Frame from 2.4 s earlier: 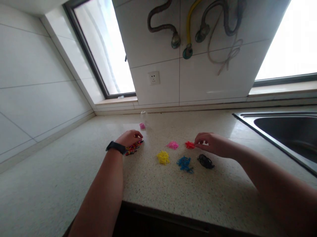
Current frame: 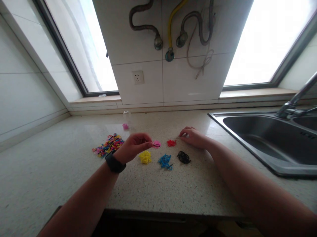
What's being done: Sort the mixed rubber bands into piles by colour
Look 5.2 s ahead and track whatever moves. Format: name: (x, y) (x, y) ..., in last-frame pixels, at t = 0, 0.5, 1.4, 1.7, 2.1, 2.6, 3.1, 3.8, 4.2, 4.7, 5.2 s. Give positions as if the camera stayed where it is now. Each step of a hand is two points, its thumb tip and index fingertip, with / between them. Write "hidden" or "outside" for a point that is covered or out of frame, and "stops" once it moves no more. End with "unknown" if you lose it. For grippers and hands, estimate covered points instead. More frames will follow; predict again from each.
black rubber band: (154, 145) (161, 152) (180, 157) (182, 158) hidden hidden hidden hidden hidden hidden hidden
left hand: (154, 145)/(150, 147) (159, 153)/(157, 151) (174, 160)/(179, 159) (178, 160)/(181, 159) (182, 165)/(185, 159) (162, 147)/(164, 147) (121, 123)/(124, 123) stops
right hand: (182, 138)/(181, 137) (182, 138)/(180, 137) (181, 139)/(180, 137) (180, 139)/(179, 137) (180, 139)/(179, 137) (181, 139)/(180, 137) (181, 139)/(180, 138) (141, 147)/(133, 147) (128, 155)/(121, 152) (128, 154)/(123, 152) (133, 150)/(127, 151)

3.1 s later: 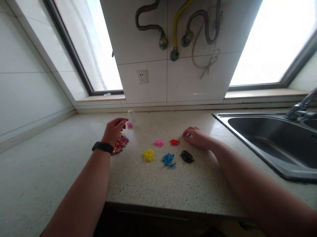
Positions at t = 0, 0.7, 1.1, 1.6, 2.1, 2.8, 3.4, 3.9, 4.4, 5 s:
blue rubber band: hidden hidden hidden hidden (129, 148) (172, 134) (178, 132) (178, 133) (173, 146) (171, 158)
right hand: (185, 138)/(183, 137) (145, 145)/(137, 144) (132, 153)/(125, 150) (132, 151)/(127, 149) (137, 147)/(130, 149) (174, 135)/(174, 133) (180, 134)/(180, 133) (181, 135)/(180, 134) (176, 145)/(175, 145) (174, 160)/(172, 161)

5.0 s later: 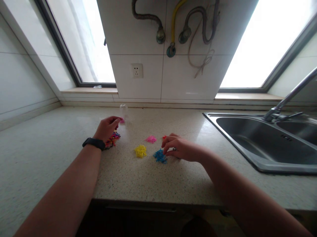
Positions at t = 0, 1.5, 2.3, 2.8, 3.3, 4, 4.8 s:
red rubber band: hidden hidden hidden hidden hidden (135, 133) (154, 144)
left hand: (121, 120)/(122, 121) (119, 122)/(119, 124) (115, 135)/(113, 135) (114, 135)/(112, 136) (117, 133)/(116, 134) (136, 132)/(135, 133) (153, 143)/(154, 142)
right hand: (165, 155)/(164, 156) (181, 133)/(179, 133) (181, 134)/(178, 134) (180, 135)/(178, 135) stops

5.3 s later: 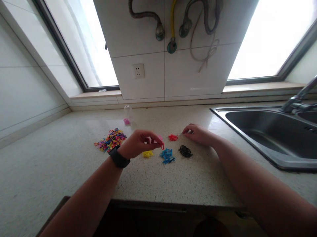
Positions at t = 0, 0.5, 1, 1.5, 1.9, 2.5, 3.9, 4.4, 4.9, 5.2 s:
red rubber band: (162, 147) (171, 145) (171, 136) hidden hidden hidden hidden hidden hidden hidden
left hand: (162, 146)/(162, 145) (170, 147)/(168, 145) (170, 138)/(173, 136) (175, 148)/(177, 138) (175, 146)/(177, 138) (146, 130)/(149, 130) (117, 116)/(122, 125) stops
right hand: (186, 134)/(184, 134) (185, 135)/(183, 134) (184, 135)/(182, 134) (184, 135)/(182, 134) (184, 135)/(182, 134) (185, 135)/(183, 134) (156, 134)/(152, 133) (128, 147)/(124, 146) (130, 146)/(122, 144) (133, 146)/(122, 144)

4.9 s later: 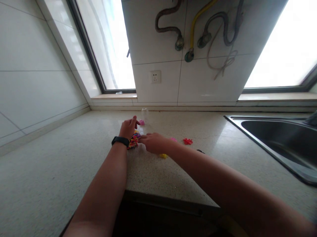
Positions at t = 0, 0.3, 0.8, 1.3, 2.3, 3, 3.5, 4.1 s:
yellow rubber band: hidden hidden (164, 130) (198, 122) (191, 131) (187, 132) stops
left hand: (136, 117)/(140, 125) (136, 117)/(140, 126) (137, 118)/(140, 126) (139, 118)/(141, 127) (140, 119)/(141, 128) stops
right hand: (147, 145)/(139, 144) (150, 146)/(140, 143) (164, 130)/(164, 130) (199, 124)/(199, 119) (193, 129)/(191, 129) (191, 131)/(188, 130) (190, 132)/(189, 131) (189, 134)/(189, 133)

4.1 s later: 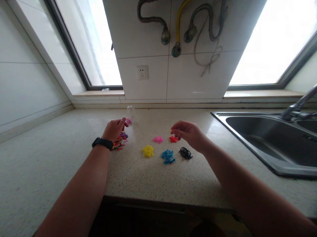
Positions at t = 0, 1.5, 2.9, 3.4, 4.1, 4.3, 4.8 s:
yellow rubber band: (172, 132) (170, 133) (168, 137) (165, 138) (152, 151) hidden hidden
right hand: (172, 132)/(172, 130) (169, 135)/(169, 134) (168, 137)/(168, 136) (167, 140)/(168, 139) (158, 161)/(154, 153) (157, 164)/(154, 154) (157, 164)/(154, 157)

